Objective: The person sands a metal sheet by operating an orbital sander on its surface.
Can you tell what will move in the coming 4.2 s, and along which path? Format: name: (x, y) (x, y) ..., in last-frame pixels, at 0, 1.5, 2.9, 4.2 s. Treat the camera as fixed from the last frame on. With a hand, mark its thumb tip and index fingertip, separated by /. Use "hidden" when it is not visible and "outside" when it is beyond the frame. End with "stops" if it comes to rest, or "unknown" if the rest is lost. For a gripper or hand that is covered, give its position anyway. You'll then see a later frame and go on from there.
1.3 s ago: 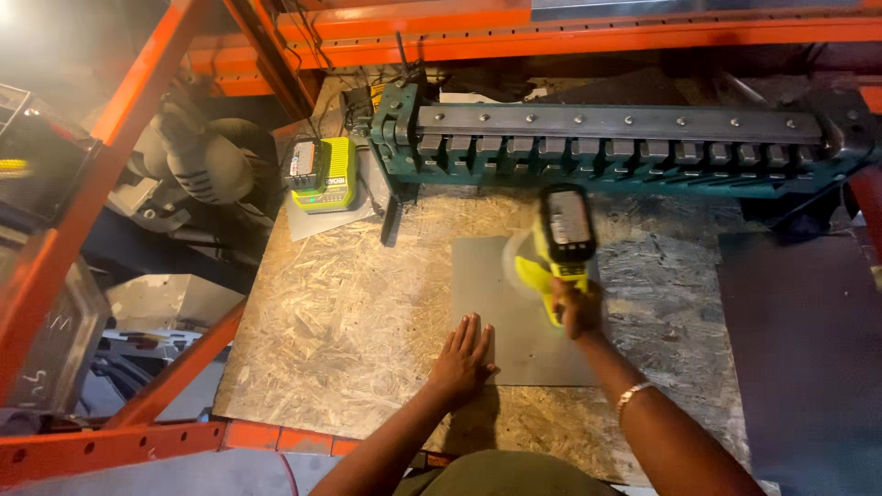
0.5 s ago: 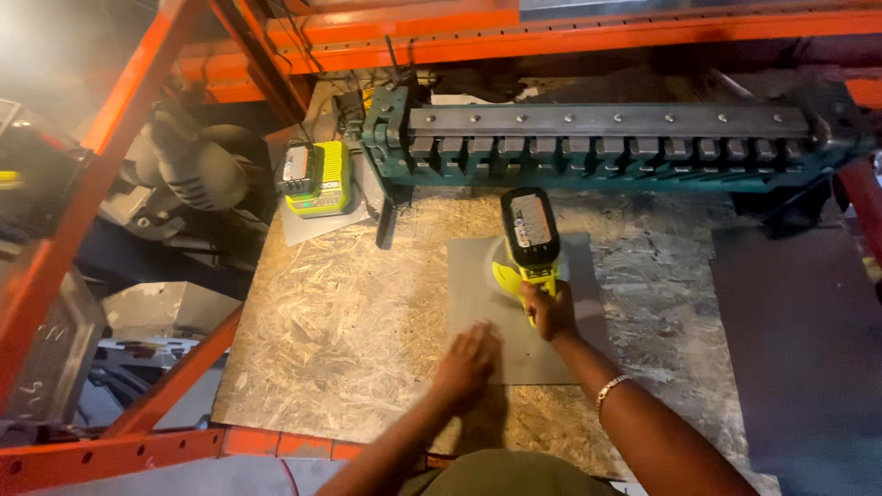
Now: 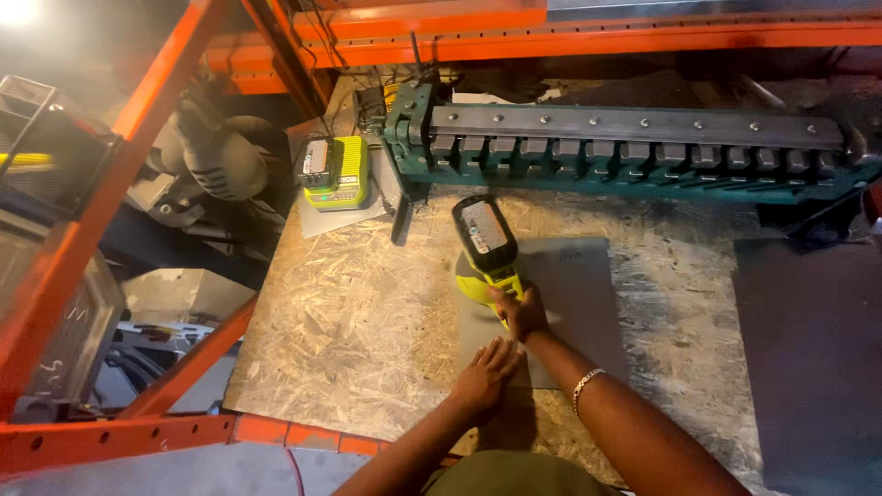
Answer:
yellow-green cordless orbital sander: (487, 259) (529, 275) (634, 294) (495, 293)
left hand: (501, 380)/(521, 354) (515, 401)/(526, 384) (512, 409)/(529, 384) (508, 414)/(527, 388)
right hand: (490, 289)/(499, 305) (528, 311)/(536, 327) (631, 326)/(633, 347) (503, 332)/(519, 354)

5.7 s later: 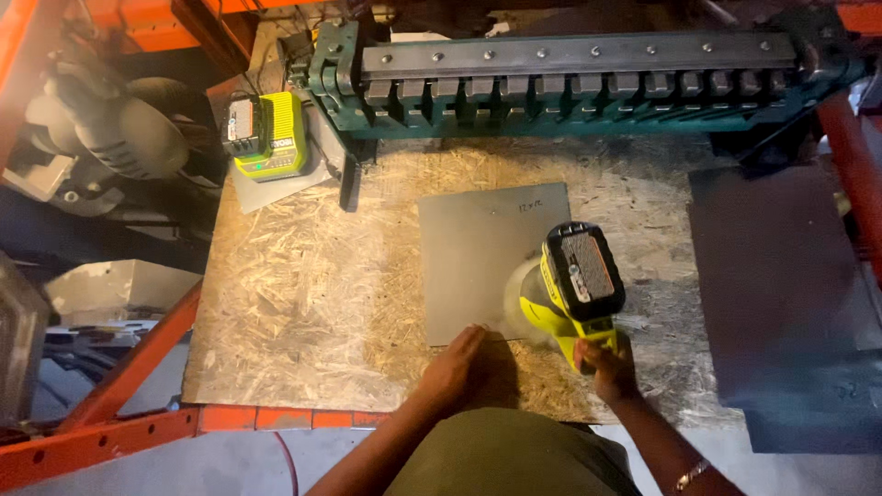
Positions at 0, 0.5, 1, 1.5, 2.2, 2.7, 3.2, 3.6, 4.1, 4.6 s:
yellow-green cordless orbital sander: (569, 293) (539, 274) (539, 270) (584, 288) (526, 285) (561, 282) (499, 265) (498, 304) (508, 314) (518, 308)
left hand: (469, 358)/(486, 329) (462, 357)/(463, 332) (454, 362)/(457, 333) (451, 363)/(455, 329) (445, 357)/(452, 328) (443, 361)/(450, 341) (440, 352)/(448, 327) (441, 346)/(448, 318) (432, 350)/(443, 317) (442, 342)/(446, 322)
right hand: (580, 344)/(582, 361) (549, 314)/(555, 328) (546, 313)/(552, 321) (592, 331)/(592, 349) (535, 331)/(543, 340) (571, 323)/(572, 341) (508, 303)/(523, 320) (516, 351)/(526, 351) (533, 364)/(538, 372) (539, 356)/(543, 362)

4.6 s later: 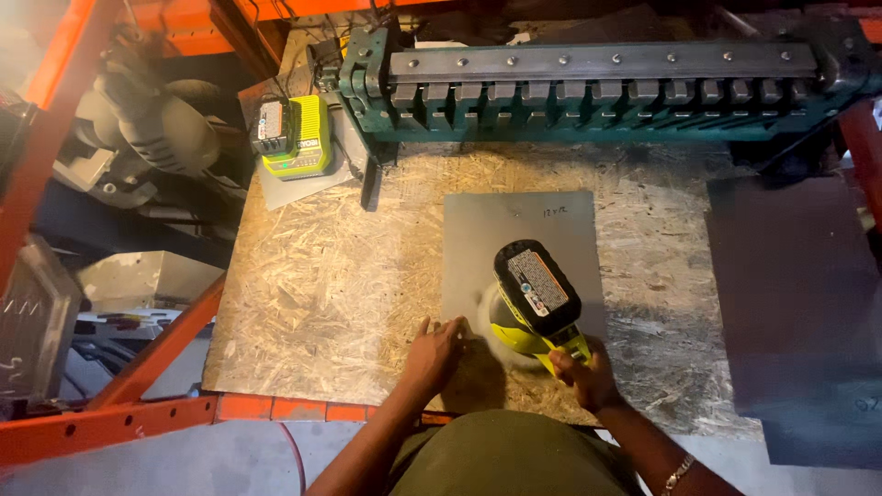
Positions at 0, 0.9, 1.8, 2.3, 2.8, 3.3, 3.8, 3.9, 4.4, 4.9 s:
yellow-green cordless orbital sander: (533, 307) (471, 281) (479, 283) (509, 250) (561, 243) (557, 279) (532, 245) (533, 237) (490, 229) (471, 201)
left hand: (456, 340)/(460, 320) (425, 334)/(428, 316) (424, 329)/(427, 307) (451, 351)/(460, 320) (459, 354)/(462, 324) (468, 363)/(468, 334) stops
right hand: (553, 355)/(557, 362) (485, 322)/(500, 324) (489, 320)/(504, 325) (514, 282)/(527, 303) (563, 276)/(571, 285) (568, 320)/(573, 331) (536, 286)/(541, 301) (536, 275)/(544, 295) (498, 269)/(510, 287) (475, 236)/(482, 250)

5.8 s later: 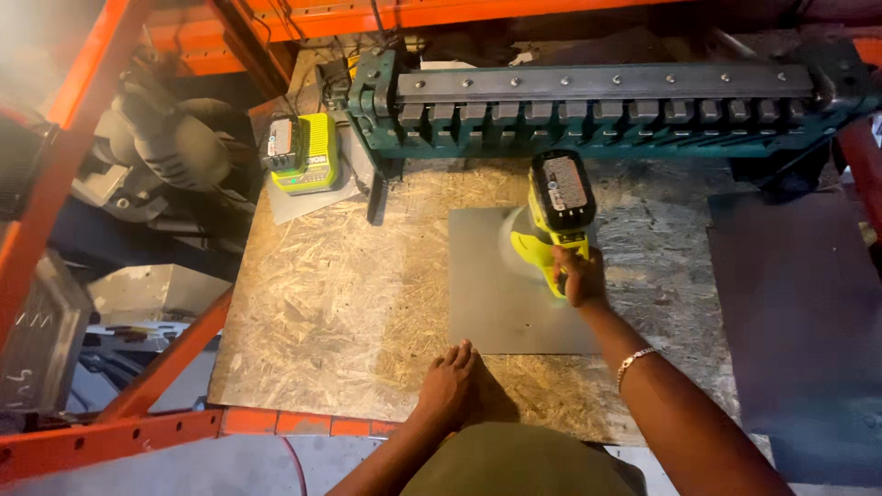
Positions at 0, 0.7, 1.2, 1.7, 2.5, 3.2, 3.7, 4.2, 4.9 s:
yellow-green cordless orbital sander: (554, 220) (585, 229) (513, 230) (468, 245) (585, 239) (554, 248) (469, 259) (528, 254) (599, 271)
right hand: (554, 249)/(558, 265) (579, 259)/(581, 282) (516, 263)/(520, 273) (477, 280)/(488, 291) (586, 271)/(587, 293) (550, 284)/(553, 291) (478, 299)/(490, 312) (536, 292)/(541, 302) (599, 308)/(602, 333)

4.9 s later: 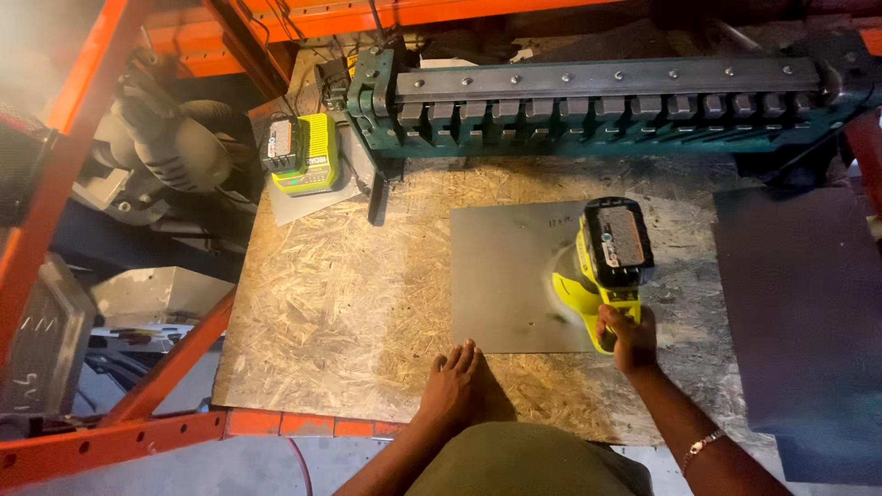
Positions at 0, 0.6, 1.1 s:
yellow-green cordless orbital sander: (602, 270) (608, 286) (508, 269)
right hand: (602, 307)/(605, 333) (613, 327)/(612, 356) (518, 310)/(525, 319)

